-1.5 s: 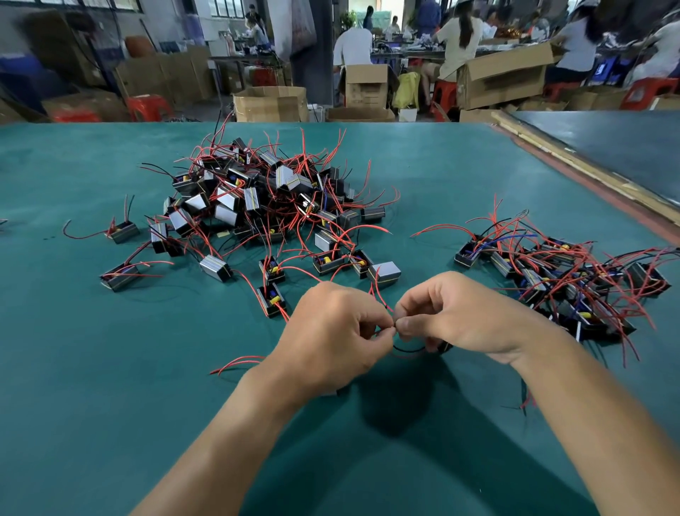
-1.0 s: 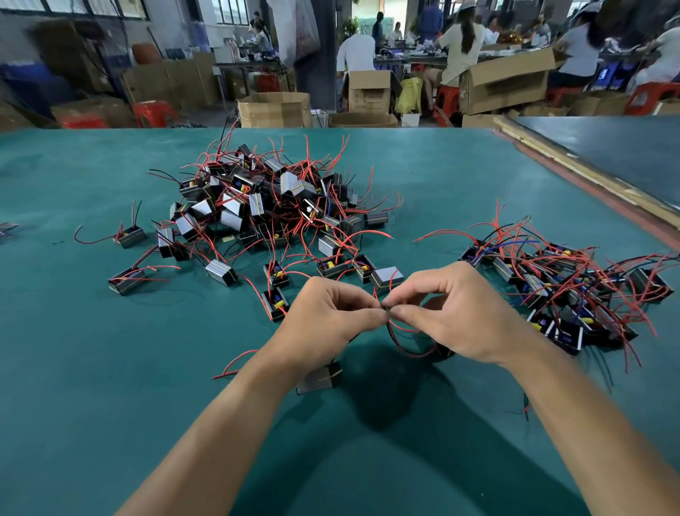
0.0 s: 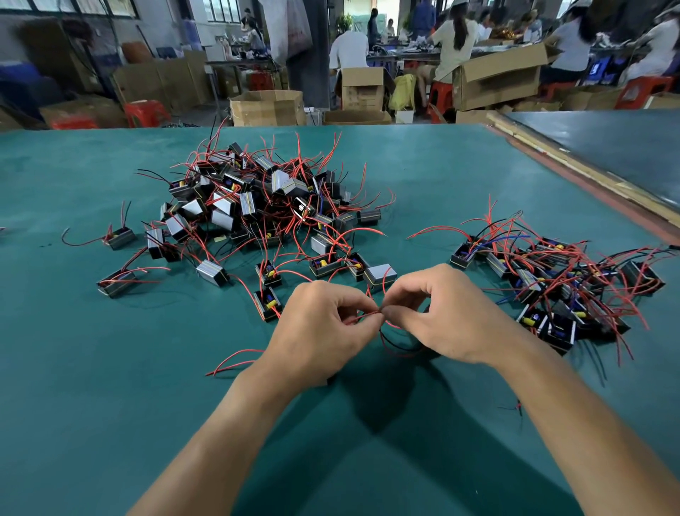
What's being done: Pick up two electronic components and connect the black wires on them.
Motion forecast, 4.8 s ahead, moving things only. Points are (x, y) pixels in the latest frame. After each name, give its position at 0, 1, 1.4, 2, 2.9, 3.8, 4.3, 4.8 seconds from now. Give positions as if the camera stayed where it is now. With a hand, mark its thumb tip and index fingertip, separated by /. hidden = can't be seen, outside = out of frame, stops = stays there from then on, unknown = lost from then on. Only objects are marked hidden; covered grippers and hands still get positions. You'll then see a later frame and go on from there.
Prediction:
black and silver wired module: (315, 380) (321, 379) (325, 381) (325, 386) (512, 282) hidden hidden hidden
black and silver wired module: (268, 304) (268, 304) (268, 304) (268, 304) hidden (372, 339) (348, 326) (341, 317)
black and silver wired module: (380, 276) (380, 276) (380, 276) (380, 276) (380, 276) (399, 284) (408, 288) (475, 259)
left hand: (382, 314)/(379, 320) (364, 286)/(367, 294) (370, 290)/(371, 301) (382, 304)/(379, 309) (308, 288)/(288, 260) (363, 341)/(377, 310) (341, 335)/(352, 308) (338, 326)/(346, 306)
right hand: (381, 310)/(382, 320) (377, 313)/(388, 327) (363, 322)/(377, 328) (346, 358)/(369, 348) (549, 225)/(541, 209) (384, 293)/(364, 271) (417, 301)/(389, 283) (469, 265)/(475, 245)

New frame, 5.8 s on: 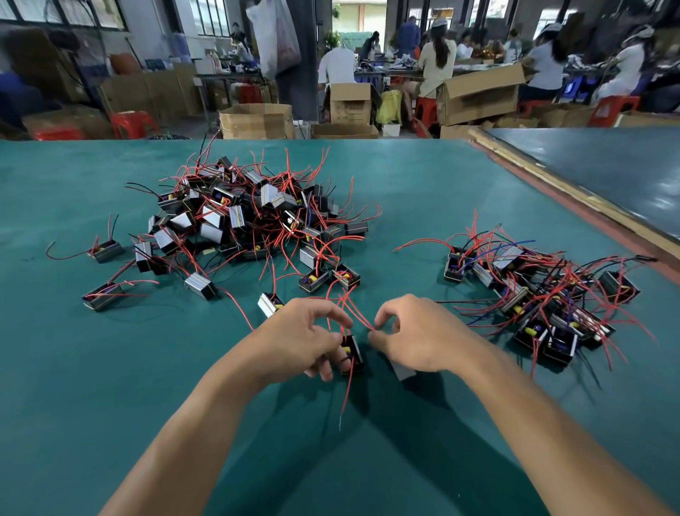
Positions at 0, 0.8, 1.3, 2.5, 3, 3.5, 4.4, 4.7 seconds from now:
black and silver wired module: (351, 353) (348, 352) (345, 364) (354, 383) (331, 383) (331, 355) hidden hidden
black and silver wired module: (403, 369) (388, 330) (379, 307) (396, 335) (399, 336) (402, 342) (404, 356) (400, 345)
left hand: (335, 339)/(352, 332) (355, 323)/(342, 345) (359, 349)/(358, 354) (365, 373)/(372, 361) (353, 353)/(338, 342) (323, 320)/(323, 325) (360, 342)/(350, 346) (352, 335)/(356, 333)
right hand: (365, 332)/(377, 333) (407, 277)/(382, 284) (410, 299)/(389, 297) (377, 320)/(381, 325) (390, 307)/(387, 311) (396, 311)/(390, 319) (389, 332)/(379, 343) (398, 317)/(385, 326)

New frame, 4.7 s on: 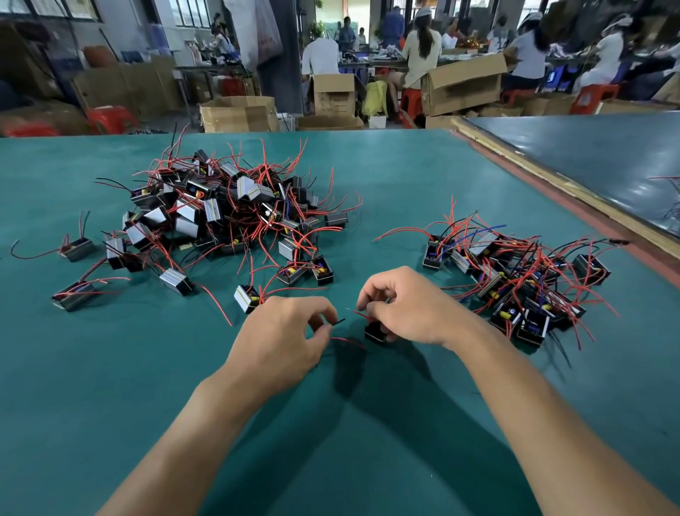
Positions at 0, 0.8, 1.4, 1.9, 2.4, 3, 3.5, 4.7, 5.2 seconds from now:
black and silver wired module: (376, 332) (373, 330) (365, 337) (361, 338) (359, 338) (360, 337) (361, 337) (361, 342) (358, 336)
left hand: (329, 324)/(332, 322) (312, 307)/(333, 303) (318, 314)/(340, 295) (320, 314)/(347, 287) (344, 313)/(347, 304) (337, 314)/(339, 320) (341, 312)/(338, 323) (349, 318)/(348, 332) (342, 312)/(343, 324)
right hand: (374, 304)/(361, 314) (356, 299)/(358, 310) (349, 309)/(349, 313) (353, 301)/(352, 300) (347, 303)/(351, 305) (333, 302)/(346, 310) (343, 301)/(356, 317) (348, 314)/(349, 323) (354, 306)/(350, 308)

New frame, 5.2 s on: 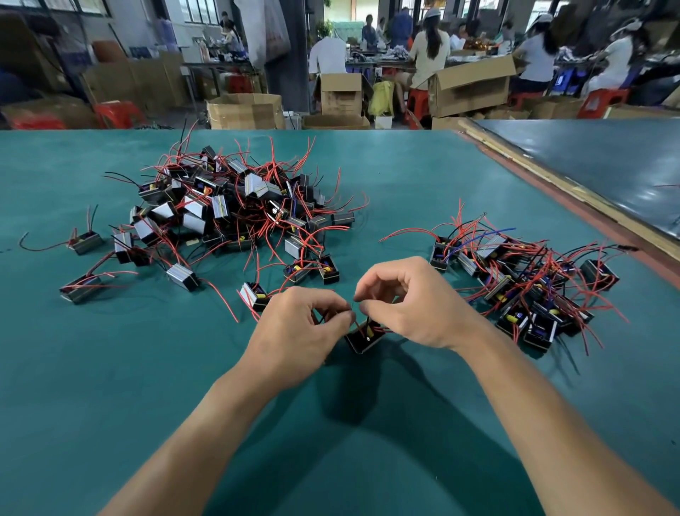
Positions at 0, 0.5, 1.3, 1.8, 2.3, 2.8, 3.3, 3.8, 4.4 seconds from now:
right hand: (361, 306)/(357, 308) (352, 311)/(354, 316) (360, 301)/(366, 314) (360, 303)/(366, 316) (350, 305)/(347, 308) (355, 314)/(358, 321) (355, 306)/(353, 301) (360, 305)/(343, 304) (356, 309)/(366, 323)

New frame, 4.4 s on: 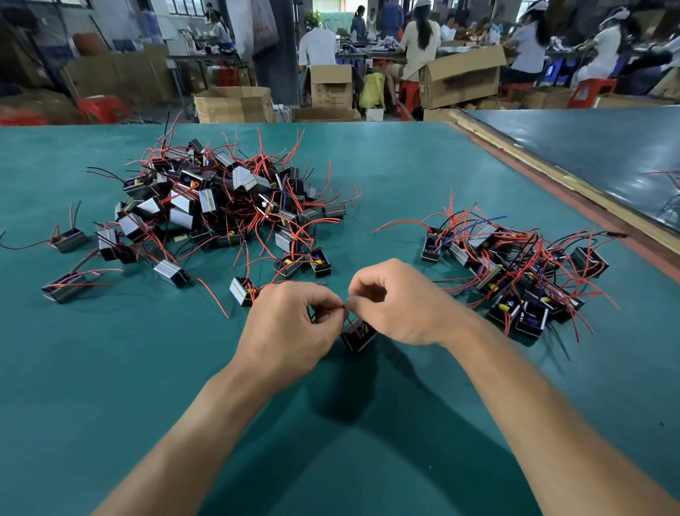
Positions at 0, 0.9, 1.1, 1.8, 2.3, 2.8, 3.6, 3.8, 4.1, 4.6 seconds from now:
left hand: (340, 309)/(343, 319) (343, 314)/(346, 324) (344, 315)/(354, 322) (349, 314)/(358, 324) (351, 316)/(351, 325) (314, 303)/(338, 284) (331, 308)/(322, 309) (324, 304)/(314, 307) (329, 311)/(319, 312) (328, 301)/(316, 308)
right hand: (347, 301)/(358, 315) (361, 309)/(341, 308) (353, 306)/(343, 305) (353, 312)/(361, 317) (349, 304)/(355, 316) (358, 324)/(358, 323) (357, 300)/(360, 307) (357, 306)/(364, 310) (358, 317)/(359, 318) (360, 283)/(366, 291)

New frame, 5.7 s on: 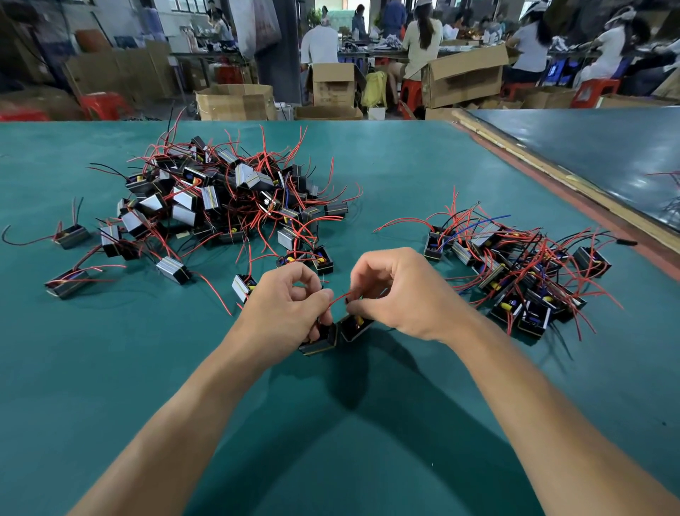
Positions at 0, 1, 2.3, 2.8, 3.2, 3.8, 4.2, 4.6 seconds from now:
black and silver wired module: (320, 340) (324, 349) (327, 362) (326, 358) (326, 358) (328, 362) stops
left hand: (324, 291)/(316, 297) (336, 302)/(324, 306) (350, 328)/(335, 323) (349, 315)/(338, 318) (346, 316)/(345, 310) (352, 320)/(365, 327) (358, 317)/(363, 318) (359, 320)/(361, 322)
right hand: (347, 309)/(355, 299) (344, 312)/(343, 312) (354, 303)/(351, 318) (355, 313)/(355, 308) (373, 315)/(359, 309) (355, 309)/(350, 307) (350, 309)/(352, 305) (357, 311)/(349, 313)

